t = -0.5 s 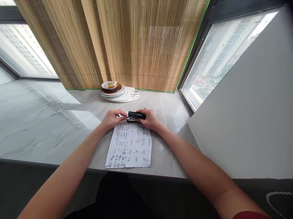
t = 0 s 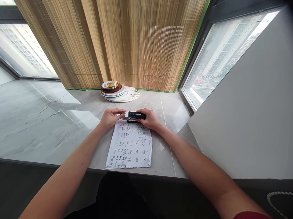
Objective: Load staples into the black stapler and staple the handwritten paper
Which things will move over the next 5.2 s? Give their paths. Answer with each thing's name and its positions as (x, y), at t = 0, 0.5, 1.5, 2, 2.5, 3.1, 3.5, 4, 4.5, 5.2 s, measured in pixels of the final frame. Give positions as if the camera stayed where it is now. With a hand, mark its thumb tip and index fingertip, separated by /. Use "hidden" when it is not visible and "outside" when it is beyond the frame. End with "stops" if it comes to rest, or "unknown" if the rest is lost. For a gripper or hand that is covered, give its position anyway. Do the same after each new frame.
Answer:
black stapler: (137, 116) (136, 116) (137, 116) (137, 116) (137, 117) (136, 118) (136, 117) (152, 112) (167, 135) (160, 137)
left hand: (127, 115)/(126, 110) (128, 115)/(127, 114) (128, 119)/(128, 118) (125, 120)/(127, 118) (126, 120)/(126, 121) (127, 119)/(127, 121) (126, 118)/(125, 119) (134, 125)/(137, 125) (142, 149)/(154, 141) (145, 153)/(157, 145)
right hand: (136, 120)/(135, 114) (136, 120)/(135, 114) (136, 120)/(135, 114) (137, 119)/(136, 113) (136, 121)/(135, 115) (136, 121)/(135, 115) (135, 121)/(134, 115) (151, 115)/(151, 111) (165, 137)/(161, 129) (165, 139)/(156, 131)

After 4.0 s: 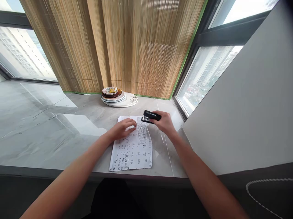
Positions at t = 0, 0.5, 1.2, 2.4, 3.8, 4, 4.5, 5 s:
black stapler: (152, 117) (164, 138) (159, 140) (168, 130) (128, 133) (128, 133) (128, 133) (132, 135)
handwritten paper: (132, 144) (132, 144) (132, 144) (132, 144) (132, 144) (111, 143) (136, 143) (134, 146)
left hand: (135, 128)/(137, 128) (142, 151)/(153, 144) (145, 155)/(156, 147) (130, 121)/(132, 126) (91, 107)/(93, 119) (82, 105)/(87, 118) (118, 111)/(111, 121) (125, 119)/(122, 118)
right hand: (150, 120)/(150, 115) (163, 140)/(160, 132) (163, 142)/(155, 134) (167, 132)/(168, 125) (121, 120)/(124, 113) (107, 119)/(111, 111) (131, 121)/(132, 115) (133, 141)/(133, 134)

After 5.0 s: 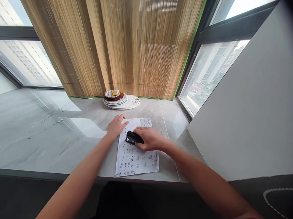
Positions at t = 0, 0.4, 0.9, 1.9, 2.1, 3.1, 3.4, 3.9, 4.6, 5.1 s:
black stapler: (135, 138) (141, 124) (144, 125) (138, 124) (135, 127) (146, 127) stops
left hand: (127, 122)/(125, 121) (129, 123)/(128, 123) (129, 124)/(131, 121) (129, 126)/(132, 127) (129, 127)/(133, 128) (132, 125)/(136, 125) (132, 125)/(136, 125) (132, 125)/(136, 125) (133, 126)/(136, 125) (133, 137)/(137, 125)
right hand: (136, 145)/(135, 137) (141, 125)/(138, 119) (144, 127)/(140, 121) (140, 126)/(136, 118) (138, 130)/(133, 122) (148, 130)/(143, 122) (146, 130)/(140, 123) (146, 130)/(141, 122) (146, 130)/(141, 123) (155, 124)/(144, 121)

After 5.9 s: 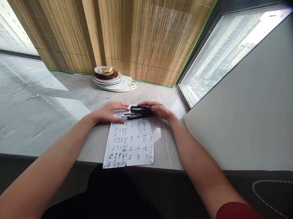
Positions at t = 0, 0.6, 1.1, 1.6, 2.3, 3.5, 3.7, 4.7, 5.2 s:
black stapler: (140, 112) (139, 111) (137, 104) (134, 103) (133, 104) (127, 114) (130, 113) (134, 113) (135, 109)
left hand: (124, 123)/(130, 111) (125, 123)/(130, 111) (124, 107)/(125, 93) (124, 102)/(126, 101) (122, 100)/(125, 103) (127, 111)/(126, 102) (129, 111)/(126, 102) (109, 102)/(112, 98) (111, 101)/(112, 101)
right hand: (150, 110)/(139, 106) (140, 115)/(138, 110) (140, 106)/(134, 102) (138, 108)/(128, 104) (136, 109)/(126, 105) (128, 115)/(122, 109) (132, 109)/(126, 107) (135, 110)/(131, 103) (134, 110)/(134, 105)

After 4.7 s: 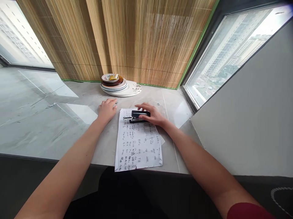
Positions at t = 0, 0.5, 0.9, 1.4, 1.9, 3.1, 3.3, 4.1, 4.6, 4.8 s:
left hand: (116, 107)/(118, 102) (118, 105)/(119, 106) (130, 112)/(130, 113) (131, 112)/(131, 113) (131, 113)/(133, 112) (112, 95)/(116, 101) (99, 89)/(103, 100) (82, 91)/(85, 105) (72, 93)/(79, 107) (72, 87)/(75, 101)
right hand: (141, 113)/(137, 107) (139, 114)/(139, 109) (140, 114)/(139, 109) (139, 114)/(138, 110) (140, 114)/(139, 109) (140, 125)/(137, 118) (156, 111)/(154, 109) (115, 112)/(115, 103) (139, 108)/(138, 102) (139, 109)/(138, 102)

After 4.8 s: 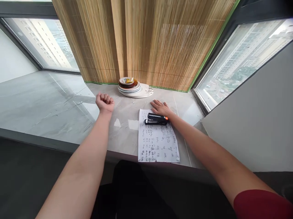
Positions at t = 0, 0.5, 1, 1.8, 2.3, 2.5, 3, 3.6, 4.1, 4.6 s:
black stapler: (156, 119) (156, 119) (156, 119) (160, 108) (177, 124) (179, 125) (176, 126) (174, 126) (171, 127) (176, 128)
handwritten paper: (157, 137) (157, 137) (157, 137) (157, 137) (157, 137) (152, 129) (148, 128) stops
left hand: (100, 88)/(101, 100) (77, 92)/(90, 100) (98, 90)/(105, 99) (150, 99)/(144, 106) (161, 123)/(165, 124) (161, 123)/(166, 124) (163, 127)/(167, 128) (164, 126)/(165, 127) (160, 121)/(164, 124) (160, 121)/(159, 119)
right hand: (152, 108)/(151, 102) (152, 108)/(151, 102) (151, 107)/(150, 101) (157, 112)/(154, 107) (175, 126)/(171, 121) (174, 127)/(169, 123) (169, 127)/(168, 124) (167, 128)/(166, 125) (165, 129)/(164, 127) (177, 131)/(175, 128)

